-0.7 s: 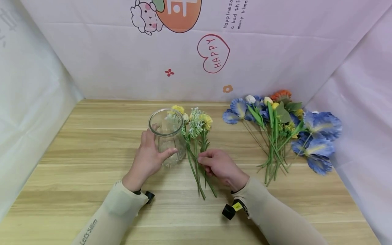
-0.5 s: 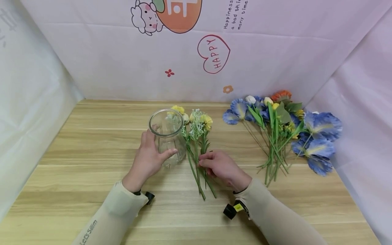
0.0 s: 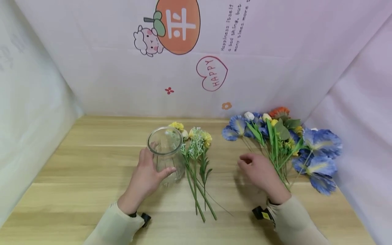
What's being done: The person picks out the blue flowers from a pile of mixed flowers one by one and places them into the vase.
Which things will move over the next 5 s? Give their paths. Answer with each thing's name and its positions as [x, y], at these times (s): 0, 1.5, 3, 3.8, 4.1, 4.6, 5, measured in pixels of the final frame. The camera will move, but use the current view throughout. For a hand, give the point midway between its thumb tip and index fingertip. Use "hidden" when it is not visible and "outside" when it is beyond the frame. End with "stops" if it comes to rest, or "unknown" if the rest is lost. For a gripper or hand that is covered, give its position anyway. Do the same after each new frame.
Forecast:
white tulip: [260, 140] [263, 139] [195, 147] [189, 154] stops
right hand: [242, 159] [280, 168] [201, 178] [206, 183] [235, 168] [271, 172] [274, 177]

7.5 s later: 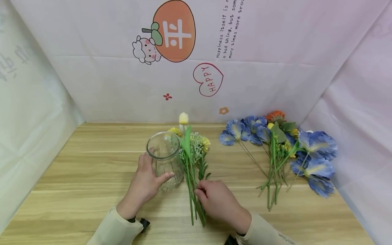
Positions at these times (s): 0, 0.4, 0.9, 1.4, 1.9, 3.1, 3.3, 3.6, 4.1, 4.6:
yellow tulip: [273, 152] [273, 152] [273, 152] [273, 152] [273, 152] [282, 140] [270, 134] [233, 145] [196, 156] [197, 159]
right hand: [199, 192] [193, 197] [212, 185] [257, 173] [279, 184] [289, 172] [273, 166] [241, 176] [205, 189] [204, 191]

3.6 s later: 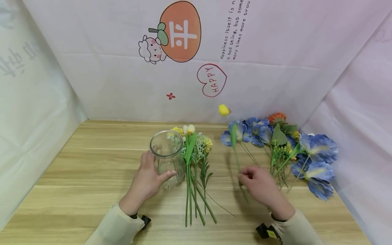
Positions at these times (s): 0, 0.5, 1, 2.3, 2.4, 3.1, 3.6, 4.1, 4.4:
yellow tulip: [235, 145] [199, 155] [199, 159] stops
white tulip: [293, 153] [293, 153] [293, 153] [293, 153] [292, 153] [274, 147] [278, 133] [225, 141] [194, 153]
blue iris: [317, 148] [317, 148] [317, 148] [317, 148] [317, 148] [284, 127] [280, 131] stops
right hand: [242, 176] [207, 187] [206, 190] [277, 176] [277, 177] [281, 167] [284, 154] [232, 168] [202, 180]

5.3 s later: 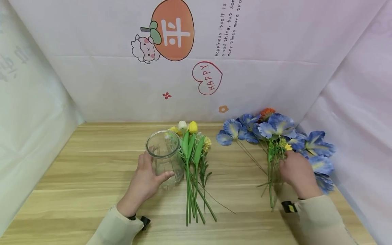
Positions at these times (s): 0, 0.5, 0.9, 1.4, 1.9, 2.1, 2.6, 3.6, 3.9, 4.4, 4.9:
blue iris: [277, 127] [277, 127] [292, 120] [290, 105] [247, 99] [224, 94] [152, 123] [111, 83] [145, 100] [157, 122] [163, 128]
left hand: [168, 159] [168, 159] [168, 160] [166, 158] [141, 157] [152, 163] [175, 160] [145, 113] [161, 127] [158, 133] [149, 135]
right hand: [285, 158] [290, 169] [294, 164] [275, 149] [238, 151] [221, 154] [177, 173] [174, 159] [177, 159] [178, 160] [192, 162]

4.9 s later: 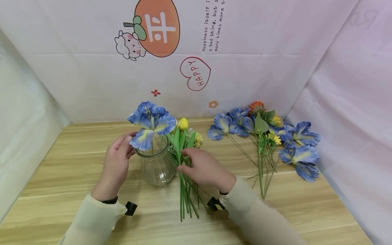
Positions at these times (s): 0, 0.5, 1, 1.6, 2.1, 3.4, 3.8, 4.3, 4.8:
orange flower with broad leaves: [260, 119] [260, 119] [260, 119] [260, 118] [266, 108] [177, 131] stops
left hand: [138, 134] [150, 152] [155, 158] stops
right hand: [183, 159] [237, 158] [276, 161] [278, 161] [280, 153] [189, 193] [197, 191] [251, 168] [271, 178]

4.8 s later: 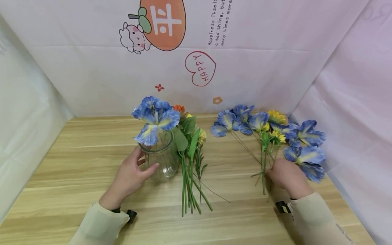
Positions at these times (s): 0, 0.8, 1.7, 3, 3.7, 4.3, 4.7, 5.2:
yellow sunflower: [277, 120] [276, 119] [281, 92] [199, 123] stops
right hand: [274, 177] [273, 168] [278, 150] [213, 190] [219, 180] [249, 164] [255, 167] unknown

